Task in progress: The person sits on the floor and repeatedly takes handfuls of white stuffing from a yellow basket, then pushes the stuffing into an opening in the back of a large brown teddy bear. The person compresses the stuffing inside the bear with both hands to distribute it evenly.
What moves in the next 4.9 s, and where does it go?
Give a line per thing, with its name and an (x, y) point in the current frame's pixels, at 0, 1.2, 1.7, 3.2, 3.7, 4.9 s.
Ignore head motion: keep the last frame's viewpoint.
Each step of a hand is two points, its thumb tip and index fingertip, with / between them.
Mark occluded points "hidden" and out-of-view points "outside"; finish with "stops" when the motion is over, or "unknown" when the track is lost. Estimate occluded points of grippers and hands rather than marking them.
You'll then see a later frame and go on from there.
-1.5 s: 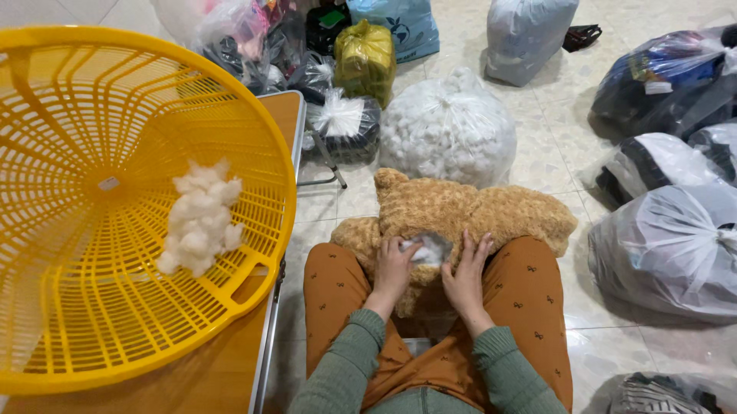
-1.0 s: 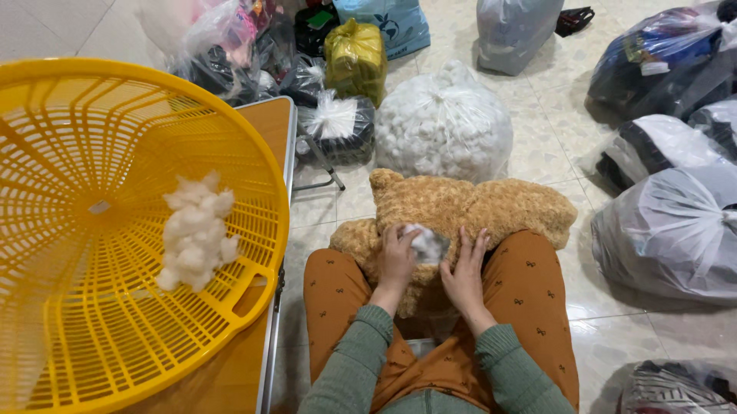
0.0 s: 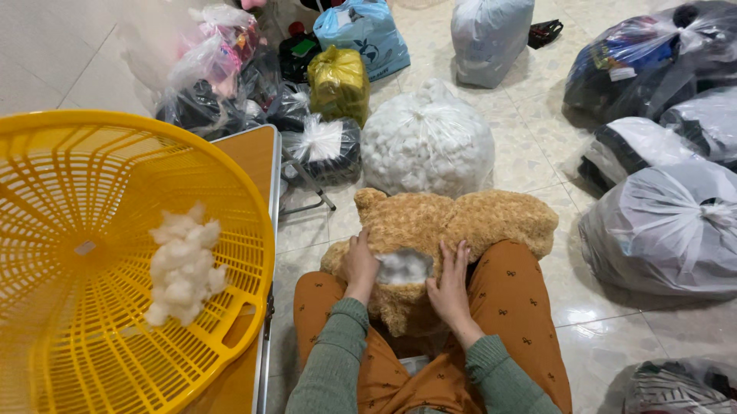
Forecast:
brown teddy bear: (433, 233) (433, 231) (431, 229) (435, 232) (435, 233) (422, 251)
left hand: (369, 262)/(366, 227) (367, 256)/(367, 224) (387, 259)/(367, 229) (372, 269)/(352, 228) (410, 264)/(372, 222) (340, 279)/(315, 257)

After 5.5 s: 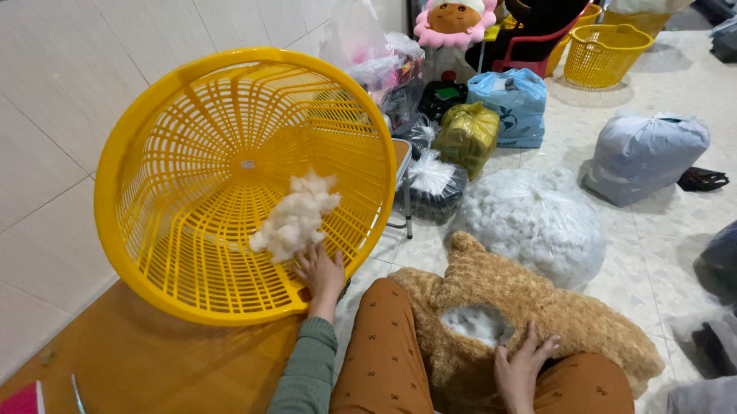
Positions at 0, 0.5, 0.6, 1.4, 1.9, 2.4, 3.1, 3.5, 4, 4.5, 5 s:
small tuft of white stuffing: hidden (455, 286) (483, 303) hidden hidden hidden hidden hidden hidden hidden hidden
large handful of white stuffing: (283, 236) (283, 236) (283, 236) (283, 236) (283, 236) (283, 236) (283, 236) (283, 236) (301, 219) (304, 222) (341, 250)
left hand: (338, 250)/(319, 240) (462, 320)/(455, 292) (483, 337)/(479, 311) (475, 317)/(472, 282) (460, 291)/(476, 275) (488, 325)/(481, 274) (454, 298)/(438, 268) (364, 246)/(337, 229) (315, 242)/(273, 220) (303, 239)/(291, 231) (339, 264)/(328, 250)
right hand: (501, 345)/(535, 324) (514, 353)/(548, 331) (514, 352)/(548, 329) (509, 348)/(544, 324) (510, 346)/(544, 320) (510, 347)/(544, 321) (505, 347)/(542, 322) (508, 348)/(541, 325) stops

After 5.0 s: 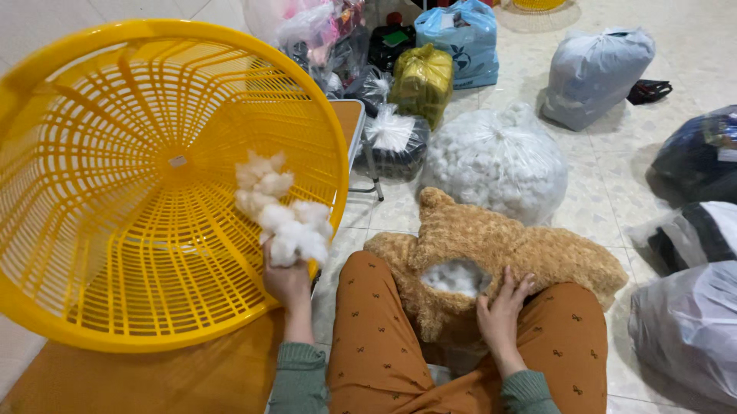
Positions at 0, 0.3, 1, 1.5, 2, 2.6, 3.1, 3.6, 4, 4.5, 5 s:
large handful of white stuffing: (296, 232) (368, 246) (460, 289) (451, 283) (467, 287) (463, 289) (457, 282) (458, 287) (463, 278) (458, 278) (465, 285)
left hand: (296, 248)/(281, 235) (371, 257)/(359, 238) (447, 310)/(457, 284) (409, 279)/(415, 263) (467, 290)/(474, 281) (447, 275)/(454, 225) (435, 250)/(445, 222) (444, 298)/(450, 231) (431, 254)/(458, 221) (432, 260)/(451, 220) (472, 276)/(459, 223)
right hand: (482, 294)/(511, 266) (482, 291)/(511, 264) (472, 308)/(471, 272) (478, 307)/(474, 271) (481, 307)/(485, 275) (483, 302)/(482, 278) (483, 298)/(481, 276) (481, 299)/(481, 275) (487, 300)/(501, 264) stops

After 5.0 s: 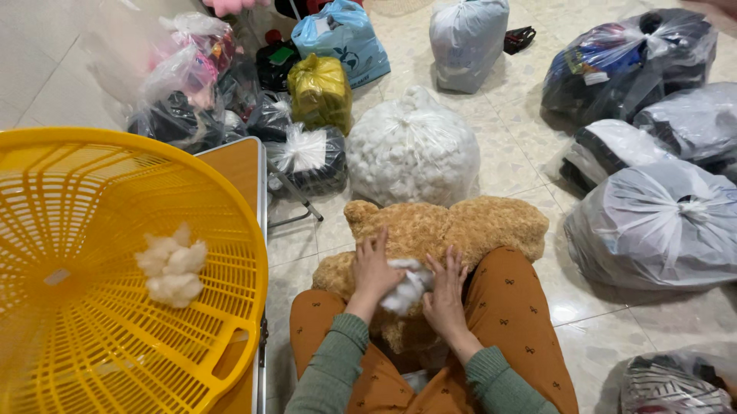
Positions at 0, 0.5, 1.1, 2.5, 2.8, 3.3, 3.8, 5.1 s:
large handful of white stuffing: (407, 285) (401, 283) (410, 283) (406, 277) (413, 272) (420, 274) (416, 275) (411, 280)
left hand: (412, 274)/(383, 227) (378, 255)/(373, 227) (416, 300)/(398, 235) (381, 295)/(401, 235) (411, 272)/(409, 221) (403, 241)/(405, 228) (426, 283)/(414, 229) (413, 267)/(415, 234)
right hand: (431, 290)/(429, 254) (426, 289)/(427, 253) (427, 289)/(434, 252) (431, 291)/(432, 253) (435, 289)/(431, 254) (437, 291)/(429, 254) (435, 292)/(441, 250) (431, 287)/(444, 249)

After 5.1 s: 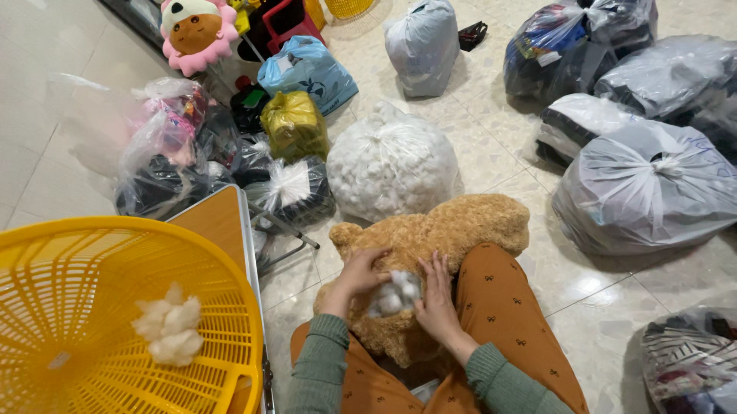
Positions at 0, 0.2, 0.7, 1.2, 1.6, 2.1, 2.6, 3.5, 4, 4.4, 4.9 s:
large handful of white stuffing: (396, 292) (401, 292) (407, 288) (411, 287) (409, 292) (397, 294) (405, 288) (399, 292) (406, 289) (412, 291) (398, 293)
left hand: (396, 279)/(393, 246) (403, 271)/(398, 237) (401, 256)/(399, 234) (408, 286)/(408, 232) (399, 248)/(400, 222) (404, 290)/(396, 237) (400, 285)/(396, 239) (401, 278)/(395, 241) (397, 266)/(408, 228) (400, 243)/(404, 219) (412, 281)/(414, 227)

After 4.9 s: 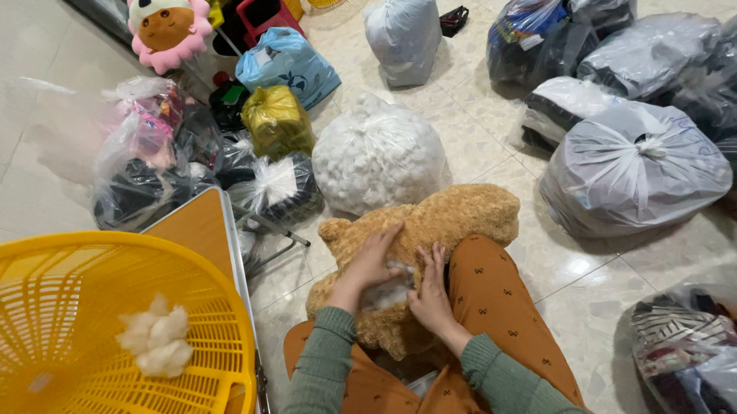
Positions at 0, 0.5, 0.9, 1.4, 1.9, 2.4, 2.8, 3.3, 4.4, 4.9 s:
large handful of white stuffing: (389, 287) (402, 287) (389, 286) (399, 290) (396, 286) (396, 286) (390, 287) (405, 289) (393, 288) (388, 287)
left hand: (403, 275)/(402, 221) (392, 236)/(393, 204) (384, 254)/(389, 221) (402, 254)/(398, 209) (391, 247)/(397, 205) (380, 261)/(377, 218) (386, 273)/(379, 220) (392, 258)/(383, 213) (361, 264)/(369, 227) (384, 274)/(365, 225)

